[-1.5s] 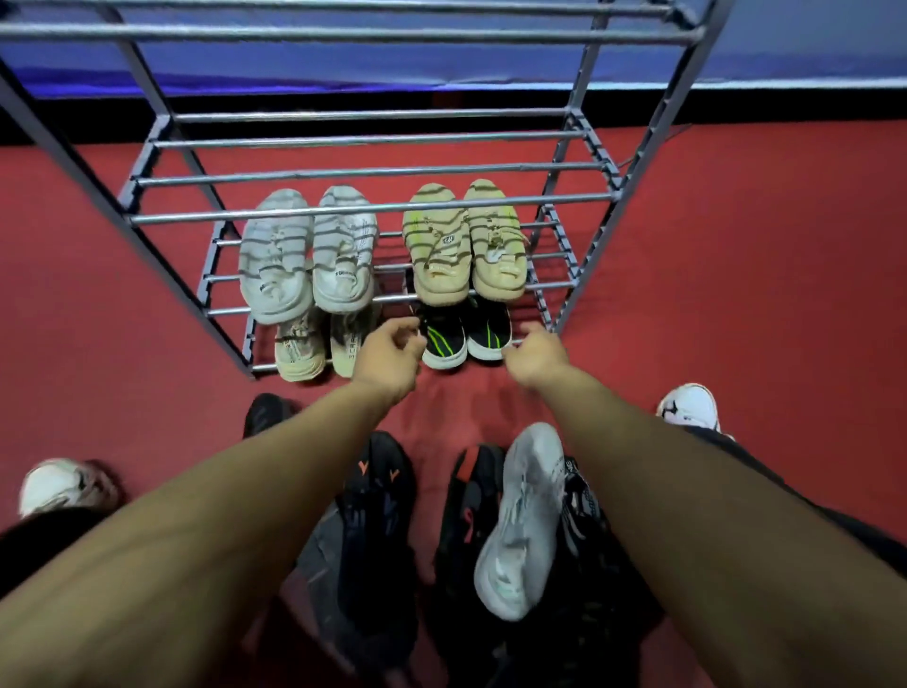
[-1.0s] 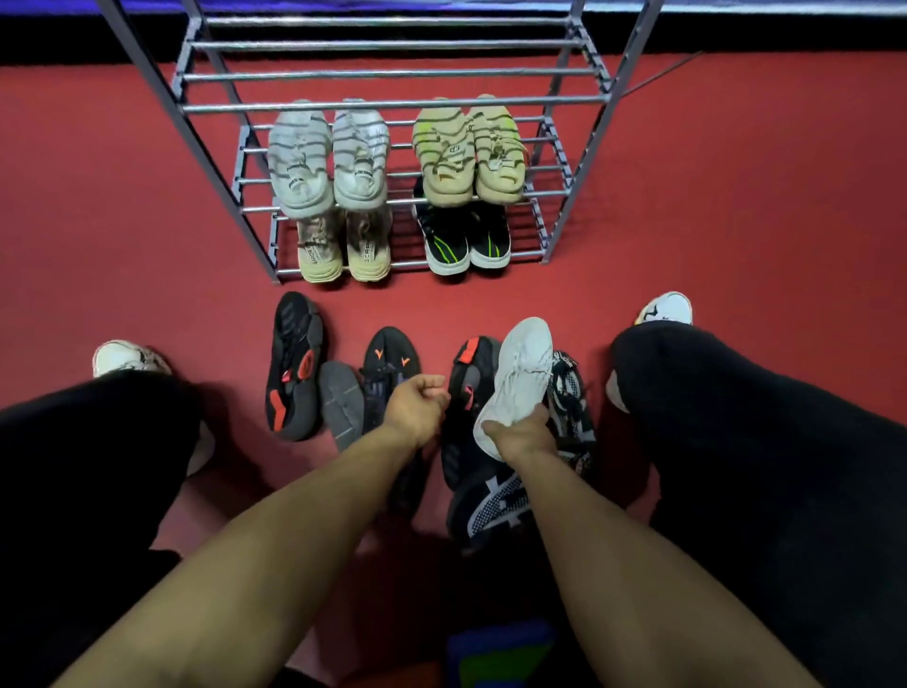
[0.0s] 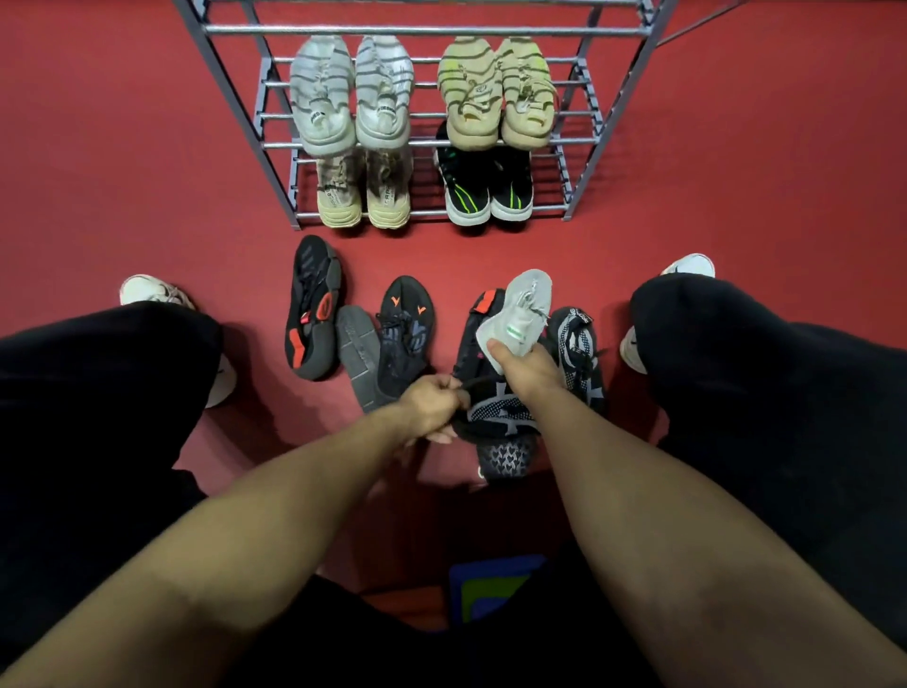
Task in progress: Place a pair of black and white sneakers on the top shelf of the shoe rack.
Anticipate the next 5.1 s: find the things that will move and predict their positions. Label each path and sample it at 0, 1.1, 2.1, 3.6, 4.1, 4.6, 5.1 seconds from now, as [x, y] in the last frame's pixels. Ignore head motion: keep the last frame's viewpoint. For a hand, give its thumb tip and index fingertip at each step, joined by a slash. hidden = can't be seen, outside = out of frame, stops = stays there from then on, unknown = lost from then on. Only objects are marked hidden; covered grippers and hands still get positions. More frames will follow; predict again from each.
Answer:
black and white sneaker: [496, 409] [456, 308] [443, 296] [435, 225] [391, 292] [358, 152] [263, 56]
black and white sneaker: [577, 355] [575, 344] [573, 340] [497, 178] [396, 190] [457, 120] [431, 29]
white sneaker: [516, 319] [501, 381] stops
left hand: [466, 401]/[468, 401] [458, 344]/[459, 338] [447, 321]/[449, 319] [425, 257]/[437, 258] [381, 238]/[398, 219] [348, 205]/[321, 152] [235, 92]/[223, 39]
right hand: [488, 338]/[511, 350] [560, 360]/[562, 360] [572, 344]/[577, 360] [519, 145]/[515, 174] [422, 240]/[440, 194] [458, 152]/[460, 139] [419, 61]/[431, 49]

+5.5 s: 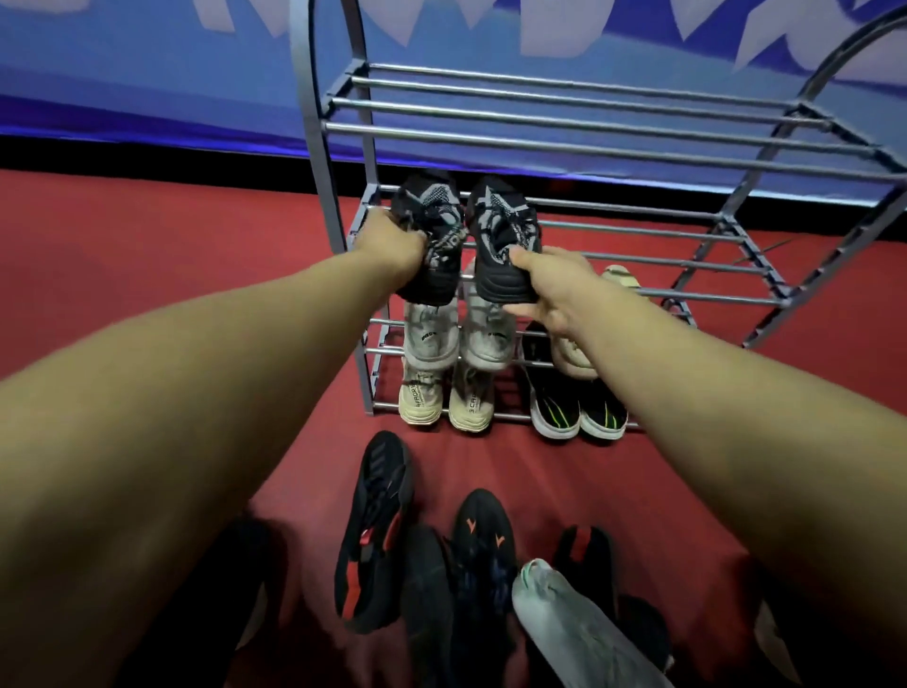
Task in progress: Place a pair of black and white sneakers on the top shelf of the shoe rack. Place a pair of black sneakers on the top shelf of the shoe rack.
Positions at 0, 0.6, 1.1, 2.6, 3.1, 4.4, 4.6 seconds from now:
black sneaker with orange marks: [485, 567] [485, 567] [485, 567] [486, 566] [537, 530] [577, 569] [574, 573]
black sneaker with orange marks: [429, 607] [429, 607] [429, 607] [429, 607] [429, 607] [514, 615] [452, 617]
white sneaker: [581, 631] [581, 631] [581, 631] outside outside stops
left hand: [426, 237]/[421, 238] [403, 238]/[410, 244] [431, 300]/[423, 287] [527, 647]/[517, 673] [543, 654]/[530, 624] outside/[449, 649] [408, 674]/[418, 654]
right hand: [506, 246]/[516, 251] [510, 251]/[511, 248] [512, 301]/[518, 275] outside/[560, 673] [572, 629]/[576, 610] [631, 655]/[630, 634] [632, 656]/[630, 638]

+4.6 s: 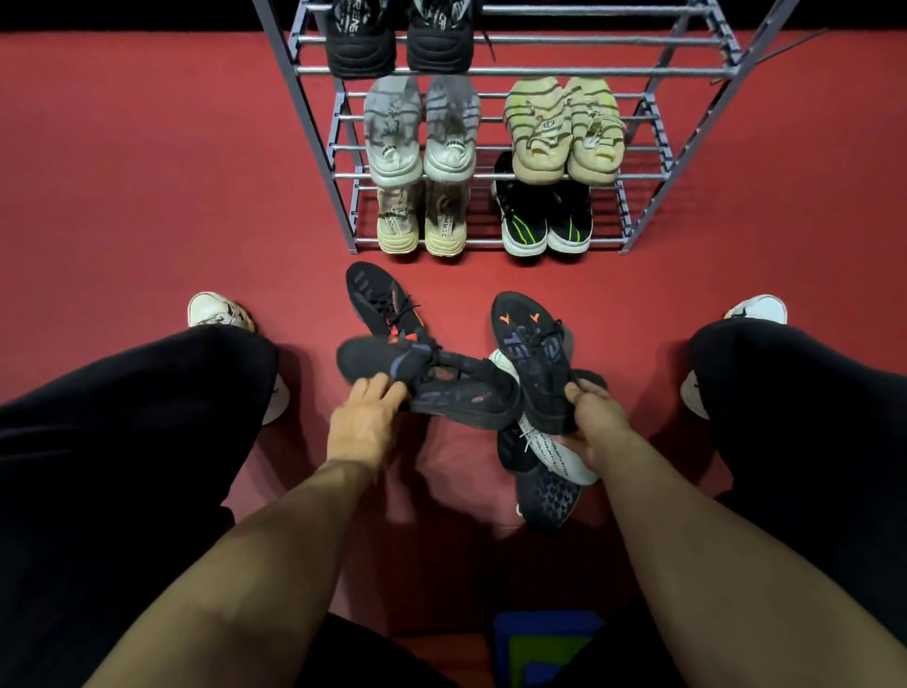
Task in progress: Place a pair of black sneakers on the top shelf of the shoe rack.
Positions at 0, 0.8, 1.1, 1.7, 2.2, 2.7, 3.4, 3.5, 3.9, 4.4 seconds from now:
black sneaker with orange marks: [534, 359] [524, 359] [518, 360] [514, 359] [515, 351] [502, 333] outside outside outside outside
black sneaker with orange marks: [428, 380] [401, 381] [412, 385] [416, 384] [420, 369] [399, 310] outside outside outside outside
left hand: [394, 411]/[401, 400] [393, 437]/[391, 436] [439, 423]/[429, 448] [446, 406]/[442, 412] [466, 391]/[444, 409] [418, 316]/[407, 335] [518, 78]/[497, 100] [533, 49]/[507, 74] outside/[568, 6] outside/[534, 35]
right hand: [564, 389]/[566, 382] [542, 418]/[548, 386] [536, 422]/[549, 388] [532, 421]/[545, 388] [535, 424]/[547, 390] [529, 378]/[518, 350] [687, 127]/[690, 101] [699, 88]/[698, 75] [683, 40]/[682, 30] [677, 32]/[671, 44]

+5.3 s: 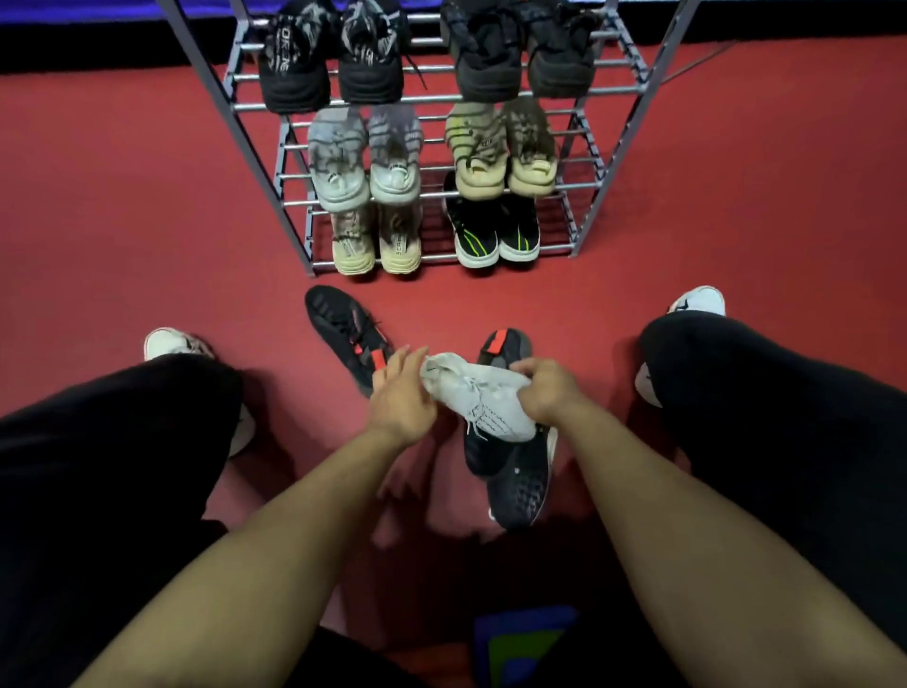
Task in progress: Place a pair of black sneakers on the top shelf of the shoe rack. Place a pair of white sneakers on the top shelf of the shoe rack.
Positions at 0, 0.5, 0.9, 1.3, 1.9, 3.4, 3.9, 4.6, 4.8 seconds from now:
white sneaker: [479, 396] [414, 416] [415, 410] [408, 389] [399, 390] [449, 427] [422, 373] [354, 214] [309, 85]
white sneaker: [522, 479] [522, 479] [522, 479] [528, 445] [527, 371] [498, 390] [479, 337] [467, 201] [476, 67]
black and red sneaker: [495, 404] [495, 404] [496, 397] [466, 435] stops
left hand: [427, 396]/[425, 351] [421, 398]/[416, 400] [419, 400]/[412, 408] [407, 383]/[410, 392] [396, 384]/[395, 394] [468, 465]/[460, 493] [420, 398]/[419, 404] [343, 262]/[359, 269] [296, 151]/[313, 164]
right hand: [522, 396]/[502, 381] [507, 350]/[510, 336] [504, 429]/[516, 437] [525, 430]/[547, 429] [536, 407]/[536, 385] [510, 424]/[518, 408] [494, 366]/[496, 352] [506, 272]/[507, 225] [522, 168]/[520, 103]

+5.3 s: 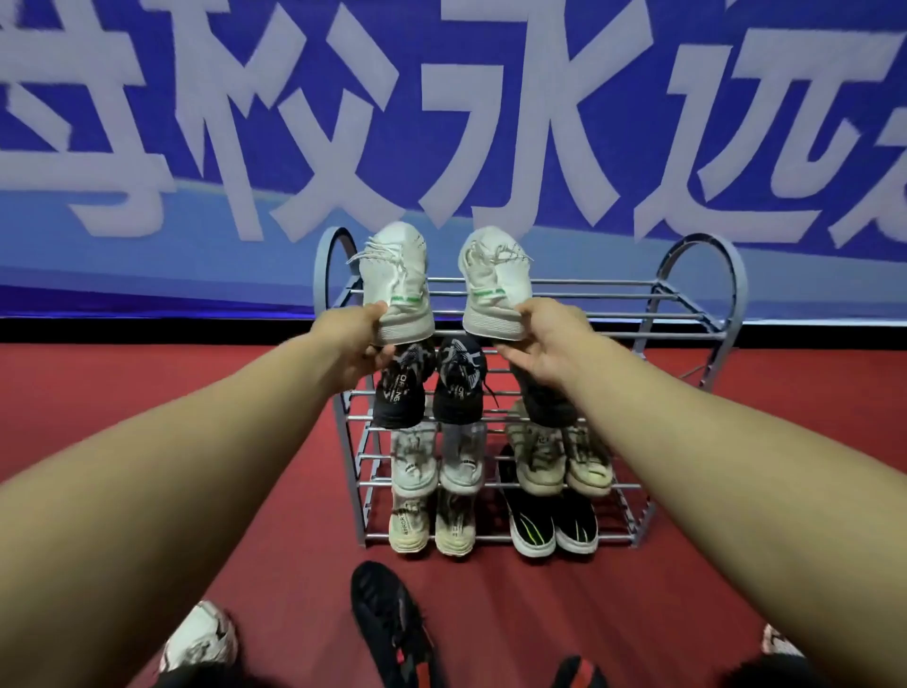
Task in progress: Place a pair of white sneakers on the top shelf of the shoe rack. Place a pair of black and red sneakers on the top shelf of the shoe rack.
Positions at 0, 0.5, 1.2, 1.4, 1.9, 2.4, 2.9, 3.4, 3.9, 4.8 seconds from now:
white sneaker: [496, 284] [466, 295] stops
black and red sneaker: [393, 626] [393, 626] [393, 626] [393, 626] [394, 638] [397, 652] outside outside outside outside
black and red sneaker: [578, 672] [578, 672] [578, 672] [578, 672] outside outside outside [542, 684] outside outside
left hand: [386, 305]/[390, 315] [380, 306]/[391, 313] [401, 504]/[408, 493] [413, 623]/[416, 607] outside outside outside outside outside outside
right hand: [511, 316]/[514, 306] [487, 308]/[482, 301] [478, 518]/[470, 501] [514, 682]/[507, 664] outside outside outside outside outside outside

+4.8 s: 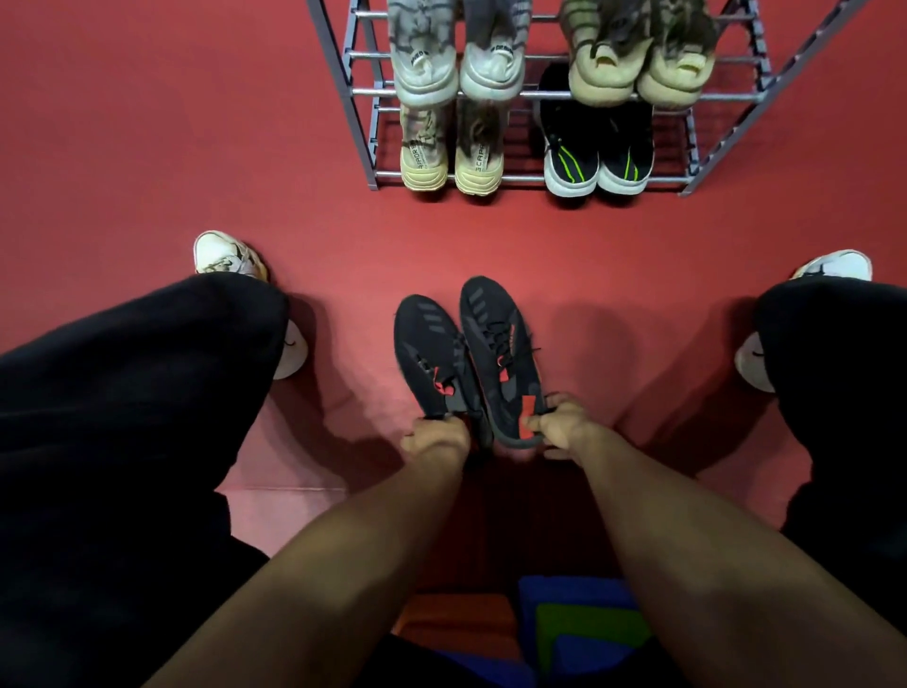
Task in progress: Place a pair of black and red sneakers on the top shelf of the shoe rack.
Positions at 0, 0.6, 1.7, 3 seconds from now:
black and red sneaker: [502, 360] [518, 334] hidden outside
black and red sneaker: [437, 366] [449, 333] hidden hidden
left hand: [447, 416]/[431, 430] [451, 365]/[423, 355] outside outside
right hand: [522, 422]/[532, 413] [528, 362]/[534, 367] outside outside

